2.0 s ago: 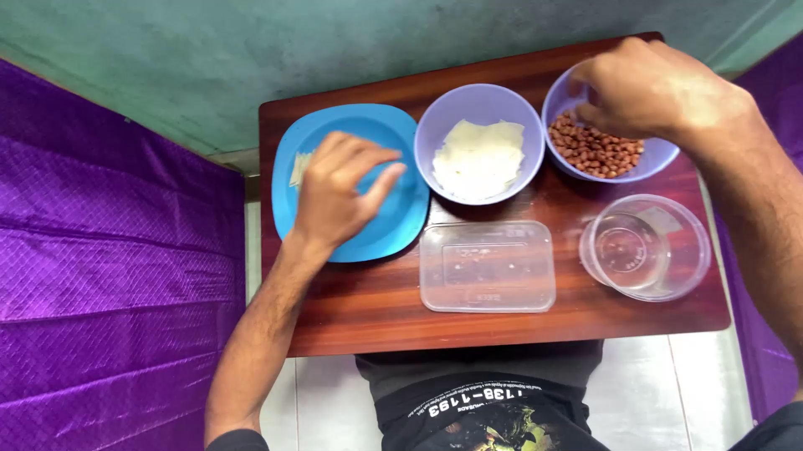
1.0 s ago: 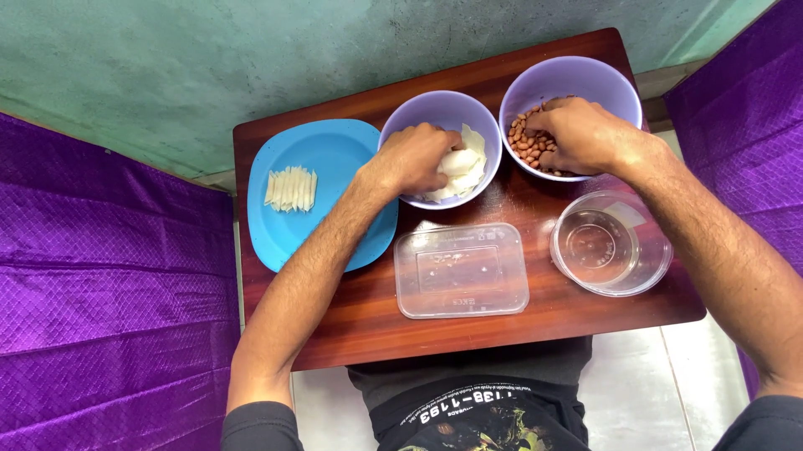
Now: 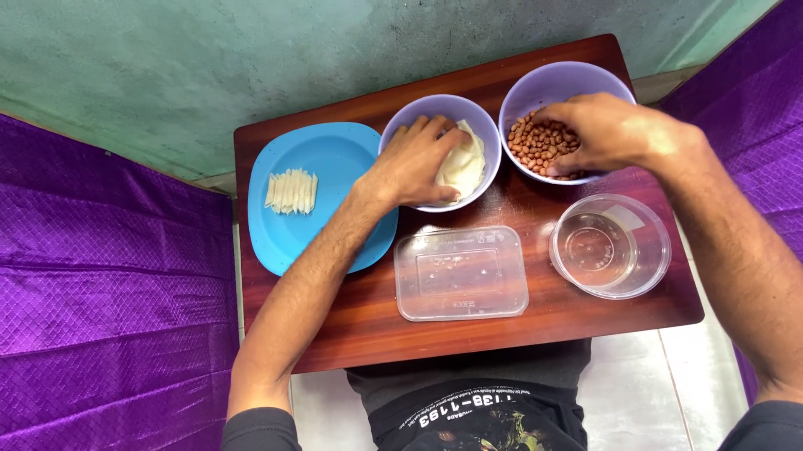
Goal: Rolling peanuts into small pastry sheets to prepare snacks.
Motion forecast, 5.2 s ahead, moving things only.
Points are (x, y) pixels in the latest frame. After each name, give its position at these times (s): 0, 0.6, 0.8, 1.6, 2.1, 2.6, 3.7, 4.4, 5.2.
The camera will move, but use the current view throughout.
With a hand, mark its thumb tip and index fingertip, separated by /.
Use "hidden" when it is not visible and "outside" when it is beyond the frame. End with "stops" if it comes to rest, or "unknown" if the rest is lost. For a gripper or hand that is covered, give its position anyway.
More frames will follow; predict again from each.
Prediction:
handful of peanuts: (552, 138) (548, 136) (569, 119) (571, 120) (549, 141) (576, 102) (576, 103) (569, 114) (549, 142)
bunch of white pastry sheets: (462, 163) (461, 169) (455, 149) (448, 155) (461, 160) (447, 137) (450, 158) hidden hidden
left hand: (452, 201)/(467, 141) (445, 178)/(450, 163) (440, 149)/(455, 136) (402, 150)/(433, 143) (449, 168)/(444, 155) (444, 128)/(443, 124) (428, 151)/(436, 146) (441, 153)/(434, 153) (427, 153)/(438, 143)
right hand: (553, 174)/(532, 120) (552, 154)/(539, 136) (566, 131)/(555, 130) (577, 122)/(552, 120) (548, 163)/(541, 145) (576, 105)/(561, 107) (572, 110)/(557, 105) (565, 104)/(566, 110) (546, 171)/(528, 120)

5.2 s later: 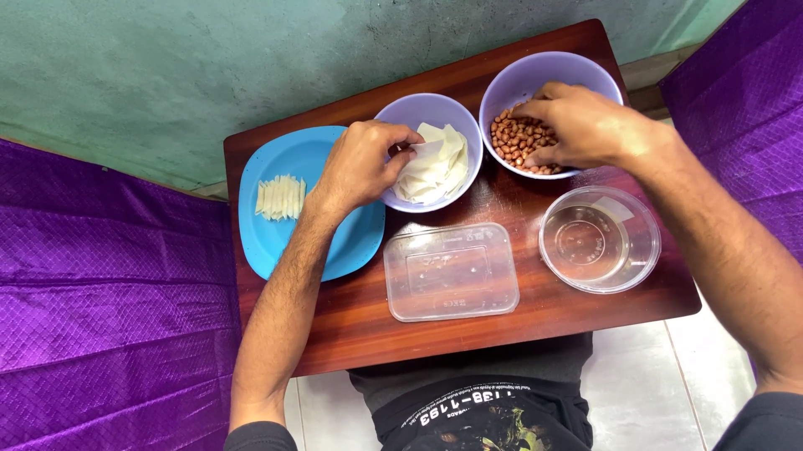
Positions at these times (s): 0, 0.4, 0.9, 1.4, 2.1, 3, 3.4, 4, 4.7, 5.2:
handful of peanuts: (534, 134) (533, 132) (550, 105) (553, 105) (571, 100) (554, 125) (536, 137) (566, 87) (556, 105) (560, 130)
left hand: (409, 154)/(420, 143) (412, 160)/(420, 145) (466, 143)/(464, 144) (525, 146)/(517, 135) (533, 123)/(539, 121) (514, 115)/(531, 114) (506, 113)/(522, 113) (512, 116)/(524, 119) (517, 124)/(533, 121) (534, 120)/(529, 116)
right hand: (532, 164)/(513, 113) (531, 147)/(519, 130) (558, 100)/(533, 100) (558, 97)/(567, 112) (580, 88)/(571, 104) (555, 140)/(545, 125) (533, 158)/(543, 140) (563, 99)/(557, 97) (567, 102)/(564, 117) (563, 154)/(547, 126)

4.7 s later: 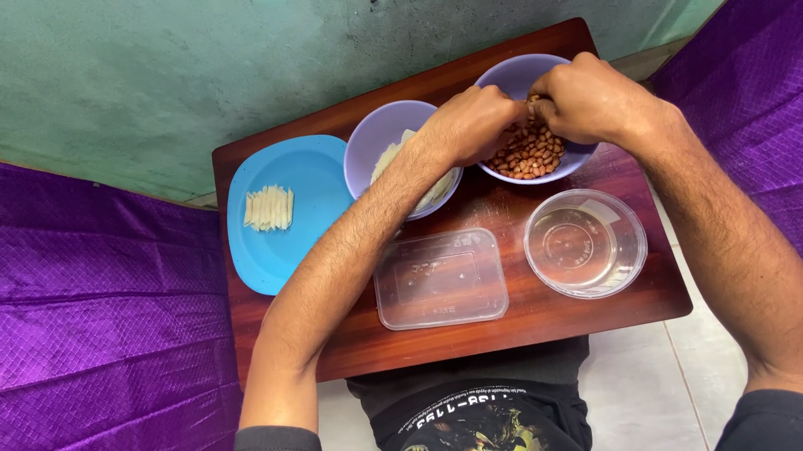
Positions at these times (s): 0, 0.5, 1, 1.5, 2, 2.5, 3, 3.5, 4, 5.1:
handful of peanuts: (536, 108) (540, 133) (519, 140) (553, 105) (558, 98) (545, 104) (523, 134) (517, 131) (518, 133) (519, 126)
left hand: (497, 127)/(514, 124) (514, 123)/(509, 119) (503, 123)/(494, 118) (519, 124)/(512, 143) (511, 108)/(531, 104) (492, 114)/(509, 112) (481, 121)/(488, 126) (478, 123)/(487, 128) (478, 121)/(481, 133) (477, 115)/(490, 122)
right hand: (546, 104)/(545, 119) (544, 157)/(527, 128) (532, 152)/(515, 130) (561, 113)/(547, 114) (566, 103)/(567, 112) (555, 99)/(540, 108) (532, 123)/(537, 115) (520, 136)/(529, 123) (524, 130)/(530, 120) (530, 121)/(539, 115)

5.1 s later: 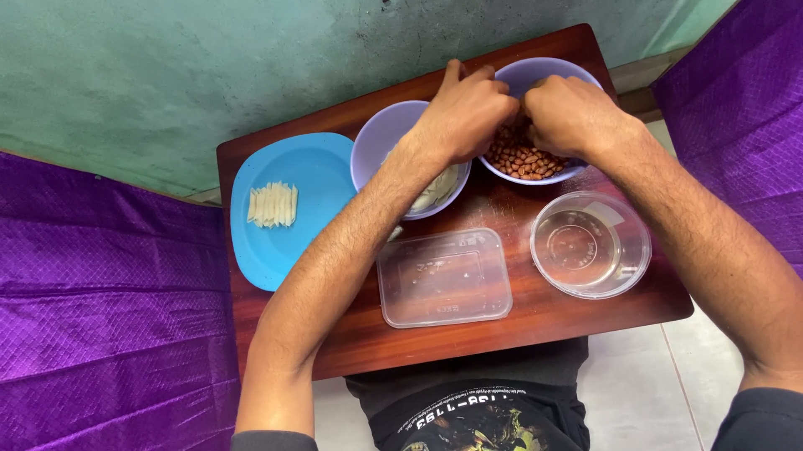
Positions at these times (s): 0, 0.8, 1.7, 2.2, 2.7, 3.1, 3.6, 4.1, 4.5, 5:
small square white pastry sheet: hidden hidden (413, 147) (425, 199) (419, 267) (429, 304) (438, 299) (433, 289) (435, 284) (434, 279)
left hand: (485, 118)/(497, 125) (443, 117)/(452, 117) (421, 150)/(422, 147) (412, 198)/(422, 175) (409, 272)/(405, 234) (425, 314)/(418, 275) (424, 309)/(419, 289) (428, 313)/(428, 297) (428, 308)/(428, 295) (428, 305)/(427, 292)
right hand: (536, 126)/(544, 120) (528, 127)/(521, 125) (513, 132)/(508, 124) (459, 215)/(436, 177) (431, 273)/(425, 270) (443, 297)/(440, 296) (449, 272)/(446, 260) (455, 299)/(443, 293) (444, 300)/(441, 298) (444, 298)/(439, 298)

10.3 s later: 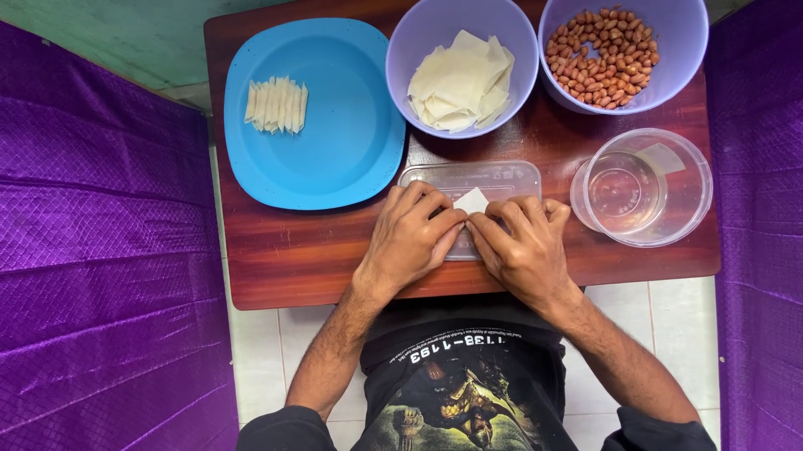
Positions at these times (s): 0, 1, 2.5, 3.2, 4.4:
left hand: (460, 223)/(461, 219) (464, 218)/(462, 216) (465, 214)/(463, 211) (463, 211)/(461, 210) (460, 206)/(461, 204)
right hand: (473, 219)/(476, 221) (475, 217)/(479, 218) (478, 214)/(482, 212) (480, 207)/(476, 206) (477, 201)/(479, 203)

